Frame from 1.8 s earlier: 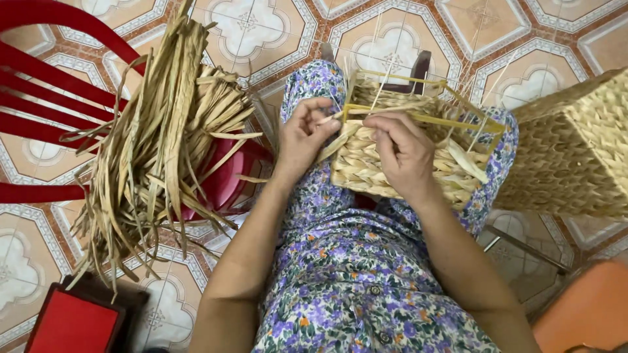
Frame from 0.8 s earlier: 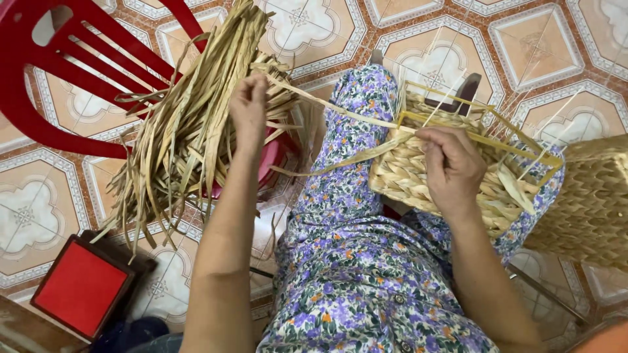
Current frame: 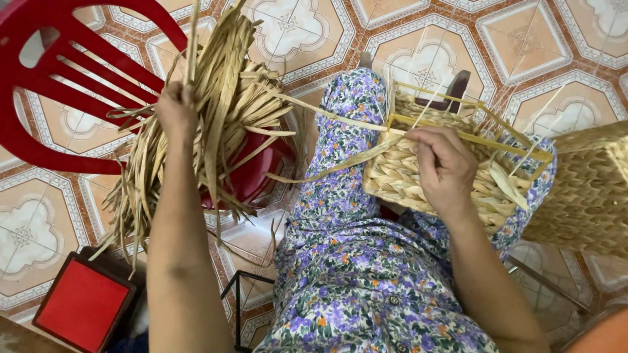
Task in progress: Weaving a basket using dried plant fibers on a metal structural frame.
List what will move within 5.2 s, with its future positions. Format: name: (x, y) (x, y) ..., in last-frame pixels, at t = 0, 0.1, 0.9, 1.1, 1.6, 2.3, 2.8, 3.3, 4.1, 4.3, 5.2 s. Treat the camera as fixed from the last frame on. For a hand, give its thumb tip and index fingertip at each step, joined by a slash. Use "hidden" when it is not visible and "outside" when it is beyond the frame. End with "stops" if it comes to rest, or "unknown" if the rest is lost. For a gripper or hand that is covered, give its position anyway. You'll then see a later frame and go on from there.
partly woven basket on a metal frame: (451, 162) (452, 166) (454, 164) (455, 166) (458, 164) (457, 164) (456, 163) (456, 164) (463, 165) (482, 169) (433, 158)
long dried fiber strand: (191, 54) (152, 39) (257, 104) (264, 130) (245, 137) (250, 132) (251, 120) (256, 114) (264, 128) (320, 129) (347, 186)
left hand: (185, 87)/(191, 88) (149, 63)/(163, 64) (357, 158)/(368, 114) (376, 146)/(383, 131) (376, 134)/(375, 132) (378, 128)/(378, 120) (386, 128)/(387, 124) (384, 163)/(367, 148) (387, 133)/(377, 130) (376, 78)/(383, 77) (384, 118)/(360, 87)
right hand: (422, 141)/(413, 134) (422, 140)/(414, 134) (425, 150)/(427, 141) (410, 140)/(409, 130) (406, 135)/(412, 90) (404, 128)/(402, 91) (403, 131)/(398, 95) (407, 135)/(390, 97) (387, 130)/(398, 118) (468, 131)/(470, 116) (531, 179)/(532, 170)

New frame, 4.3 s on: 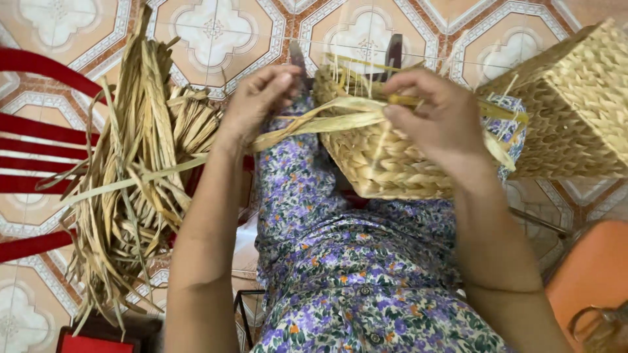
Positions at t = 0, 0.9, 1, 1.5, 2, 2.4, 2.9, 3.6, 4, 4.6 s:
partly woven basket on a metal frame: (412, 139) (377, 136) (372, 134) (370, 136) (362, 137) (363, 139) (363, 136) stops
long dried fiber strand: (245, 149) (306, 188) (307, 188) (316, 189) (262, 201) (260, 204) (339, 192) (292, 159) (325, 84) (353, 65)
left hand: (291, 78)/(299, 75) (316, 114)/(285, 89) (316, 115)/(286, 89) (364, 107)/(370, 99) (455, 126)/(457, 110) (461, 137)/(467, 86) (390, 119)/(392, 117) (414, 135)/(419, 119) (441, 118)/(437, 100) (434, 107)/(428, 108)
right hand: (388, 106)/(385, 92) (477, 127)/(475, 118) (468, 126)/(465, 117) (462, 125)/(465, 118) (462, 117)/(461, 111) (455, 112)/(455, 109) (452, 121)/(452, 114) (441, 126)/(442, 109) (437, 110)/(442, 107) (451, 109)/(455, 101)

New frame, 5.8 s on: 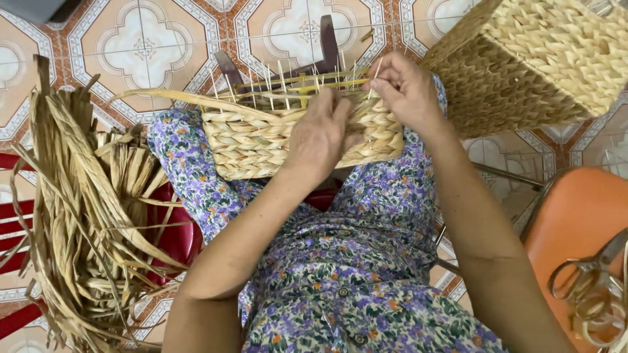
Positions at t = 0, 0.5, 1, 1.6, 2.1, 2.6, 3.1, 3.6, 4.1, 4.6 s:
long dried fiber strand: (235, 108) (234, 106) (231, 104) (238, 114) (231, 119) (233, 117) (244, 121) (227, 62) (254, 70) (234, 102)
left hand: (352, 125)/(344, 98) (317, 137)/(323, 124) (344, 120)/(347, 107) (360, 103)/(353, 103) (302, 102)/(304, 110) (341, 122)/(336, 106) (333, 116)/(335, 100) (334, 99)/(319, 93) (348, 100)/(343, 104) (310, 104)/(293, 97)
right hand: (376, 75)/(375, 68) (370, 107)/(357, 86) (356, 90)/(360, 88) (365, 81)/(364, 78) (355, 90)/(355, 88) (356, 86)/(360, 84) (382, 71)/(375, 74) (345, 89)/(347, 88) (351, 86)/(347, 83) (346, 92)/(346, 89)

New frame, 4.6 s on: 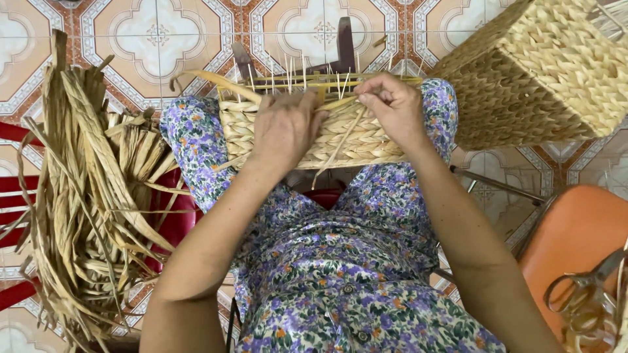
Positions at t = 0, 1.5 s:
long dried fiber strand: (250, 95) (368, 61)
left hand: (328, 103)/(311, 94) (350, 106)/(341, 104)

